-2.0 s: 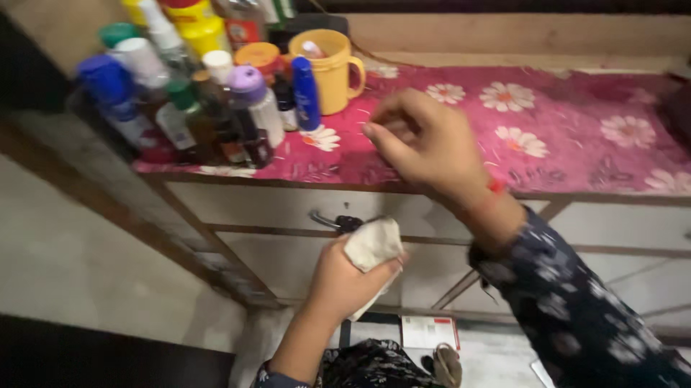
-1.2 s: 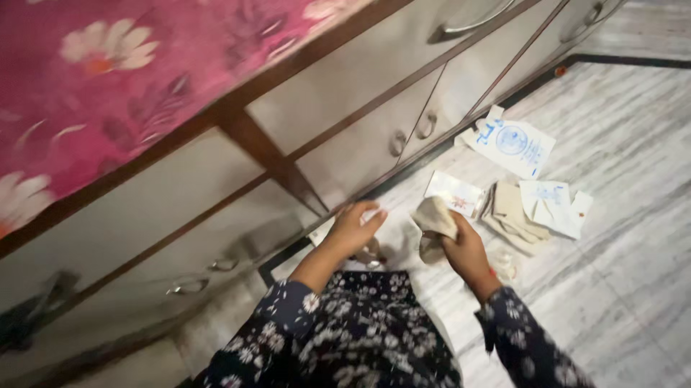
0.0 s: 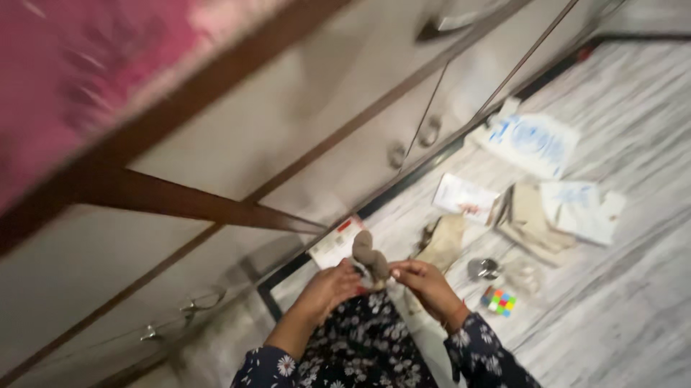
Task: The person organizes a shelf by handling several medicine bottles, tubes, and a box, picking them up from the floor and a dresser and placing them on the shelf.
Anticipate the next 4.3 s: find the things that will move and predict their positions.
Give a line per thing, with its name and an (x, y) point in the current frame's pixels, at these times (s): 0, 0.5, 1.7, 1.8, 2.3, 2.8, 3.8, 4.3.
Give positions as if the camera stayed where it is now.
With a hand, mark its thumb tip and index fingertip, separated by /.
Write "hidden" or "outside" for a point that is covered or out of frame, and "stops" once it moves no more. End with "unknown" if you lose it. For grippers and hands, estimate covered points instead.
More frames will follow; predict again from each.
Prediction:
fuzzy brown scrunchie: (369, 259) (431, 217) (436, 188) (459, 214) (402, 228) (364, 172) (344, 261) (296, 302)
left hand: (343, 265)/(353, 271) (416, 247)/(413, 223) (563, 212)/(415, 68) (649, 231)/(574, 136) unknown
right hand: (396, 274)/(389, 267) (468, 236)/(451, 243) outside outside outside outside (500, 233)/(443, 206) (408, 262)/(402, 263)

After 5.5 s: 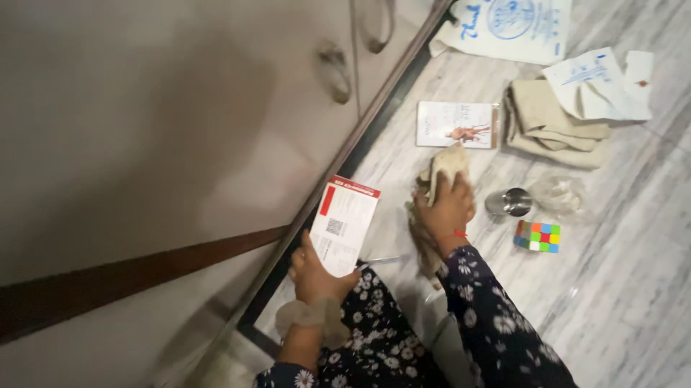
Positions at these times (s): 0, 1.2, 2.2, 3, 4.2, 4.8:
cream cleaning cloth: (444, 181) (448, 235) hidden hidden outside outside
fuzzy brown scrunchie: (311, 320) (334, 311) outside hidden hidden hidden
white Kangaro packet with a seated woman: (458, 125) (425, 162) (437, 274) (277, 286) hidden hidden
left hand: (357, 277)/(303, 233) (382, 236)/(373, 232) outside/(371, 303) unknown
right hand: (417, 189)/(442, 169) (463, 164)/(453, 173) outside unknown

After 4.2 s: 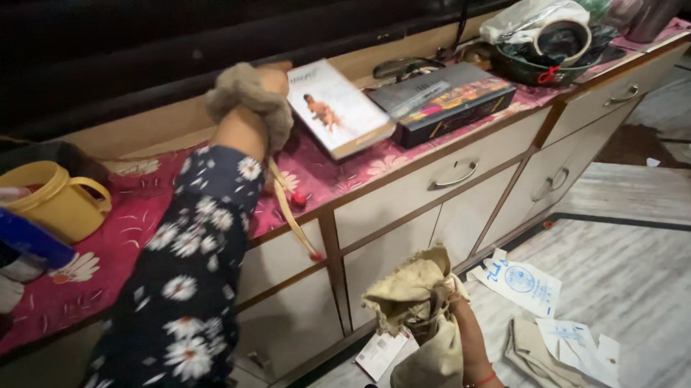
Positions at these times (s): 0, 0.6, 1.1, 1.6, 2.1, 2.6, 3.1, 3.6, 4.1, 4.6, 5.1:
cream cleaning cloth: (419, 315) (433, 310) (458, 292) (451, 316) outside (367, 353) (408, 339) (483, 318) (474, 337) (452, 368) (480, 371)
fuzzy brown scrunchie: (250, 102) (309, 138) (352, 253) (367, 304) (323, 368) outside (359, 360) (370, 311) (369, 320) (363, 314) (334, 322)
white Kangaro packet with a seated woman: (335, 108) (364, 126) (336, 145) stops
red and white Mahamox medicine box: (381, 351) (381, 351) (381, 351) (381, 351) (381, 351) (394, 333) (399, 311) (410, 284) (424, 272) (426, 236) (479, 260)
left hand: (267, 78)/(258, 76) (344, 131)/(319, 119) (456, 203)/(442, 159) (411, 261)/(424, 267) (361, 327)/(368, 337) (322, 377)/outside (407, 331)/(378, 304) (388, 252)/(426, 253) (380, 251)/(445, 238) (415, 250)/(447, 228) (411, 237)/(423, 215)
right hand: (450, 290)/(430, 276) (468, 284)/(443, 274) (487, 248)/(466, 245) (450, 297)/(461, 302) (401, 356)/(398, 364) (385, 332)/(378, 336) (412, 329)/(413, 321) (514, 309)/(515, 301) (494, 267)/(500, 257) (486, 296)/(455, 281) (514, 315)/(505, 305)

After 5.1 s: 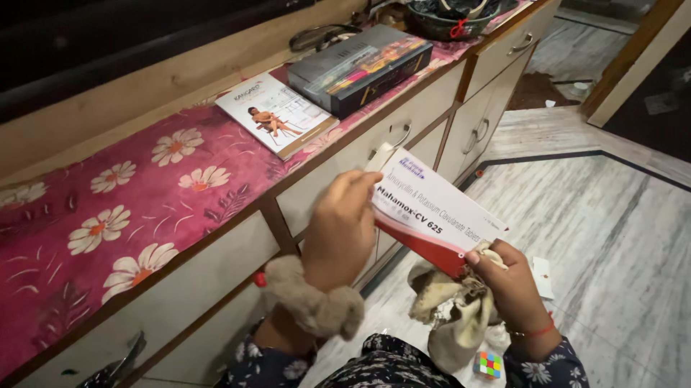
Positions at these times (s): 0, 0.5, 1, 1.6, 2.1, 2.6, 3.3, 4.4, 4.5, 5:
cream cleaning cloth: (453, 313) (499, 322) (500, 320) (499, 314) (511, 309) (497, 189) (480, 192) (462, 321) stops
fuzzy brown scrunchie: (313, 300) (288, 259) (296, 261) (278, 265) (252, 270) (276, 301) (289, 311) (268, 312) (267, 313) (266, 304)
red and white Mahamox medicine box: (435, 213) (460, 238) (465, 232) (471, 234) (486, 237) (504, 249) (483, 261) (420, 228) (420, 228) (410, 245)
silver tablet blister strip: hidden hidden hidden (391, 206) (393, 199) (414, 250) hidden hidden hidden hidden
left hand: (372, 200)/(380, 176) (385, 216)/(399, 210) (391, 223)/(398, 208) (374, 224)/(365, 222) (351, 210)/(351, 205) (380, 262)/(388, 249) (394, 275)/(396, 268) (347, 209)/(354, 187) (346, 210)/(353, 188) (334, 223)/(345, 180)
right hand: (473, 255)/(464, 249) (508, 269)/(501, 262) (514, 269)/(503, 253) (518, 260)/(506, 252) (526, 270)/(516, 260) (541, 241)/(547, 234) (527, 243)/(535, 232) (471, 273)/(464, 250) (472, 274)/(464, 250) (469, 282)/(457, 259)

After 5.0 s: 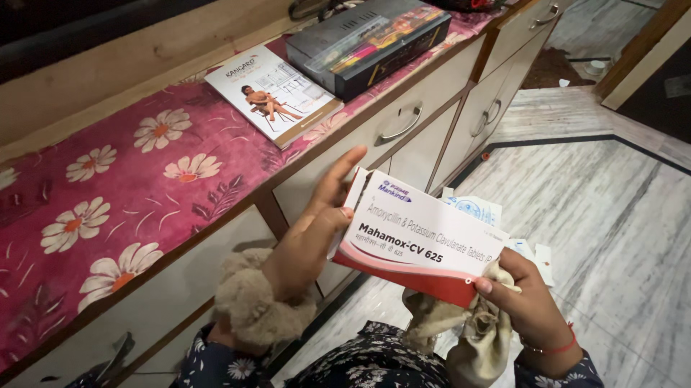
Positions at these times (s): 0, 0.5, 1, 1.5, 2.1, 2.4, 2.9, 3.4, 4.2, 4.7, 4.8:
cream cleaning cloth: (470, 325) (476, 335) (462, 306) (473, 313) (460, 322) (465, 318) (457, 321) (458, 331) (337, 239) (335, 250) (346, 255)
fuzzy brown scrunchie: (262, 302) (269, 301) (296, 301) (279, 319) (255, 329) (261, 330) (257, 327) (235, 320) (211, 305) (236, 196) (236, 198)
red and white Mahamox medicine box: (421, 237) (434, 242) (399, 248) (412, 239) (421, 232) (429, 227) (414, 233) (410, 240) (327, 85) (278, 75) (279, 75)
left hand: (342, 214)/(356, 165) (357, 208)/(358, 159) (353, 210)/(352, 192) (325, 218)/(331, 193) (317, 227)/(324, 185) (322, 228)/(324, 187) (308, 219)/(329, 180) (296, 234)/(321, 183) (287, 163)/(231, 109) (290, 131)/(262, 109) (294, 127)/(264, 105)
right hand: (481, 281)/(469, 253) (497, 278)/(484, 247) (445, 298)/(476, 221) (474, 284)/(492, 211) (480, 269)/(482, 214) (488, 257)/(485, 205) (474, 265)/(477, 212) (475, 271)/(471, 216) (355, 137)/(402, 84) (311, 189)/(335, 123) (329, 199)/(346, 143)

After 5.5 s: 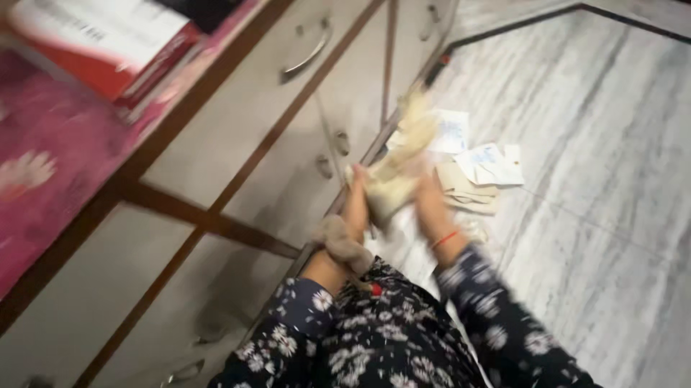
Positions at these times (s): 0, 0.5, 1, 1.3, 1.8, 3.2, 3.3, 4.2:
cream cleaning cloth: (397, 167) (386, 208) (378, 199) (379, 214) (415, 182) outside outside outside
fuzzy brown scrunchie: (343, 246) (352, 245) (356, 249) (349, 262) (379, 255) outside outside outside
Rubik's cube: (458, 258) (458, 258) (458, 258) (457, 257) hidden outside outside outside
left hand: (353, 162)/(364, 173) (391, 200)/(387, 207) (382, 209)/(372, 203) (376, 228)/(364, 214) (413, 201)/(403, 185) outside outside outside
right hand: (425, 160)/(409, 152) (415, 206)/(394, 204) (439, 254)/(457, 234) (452, 248)/(467, 239) (421, 202)/(413, 192) outside outside outside

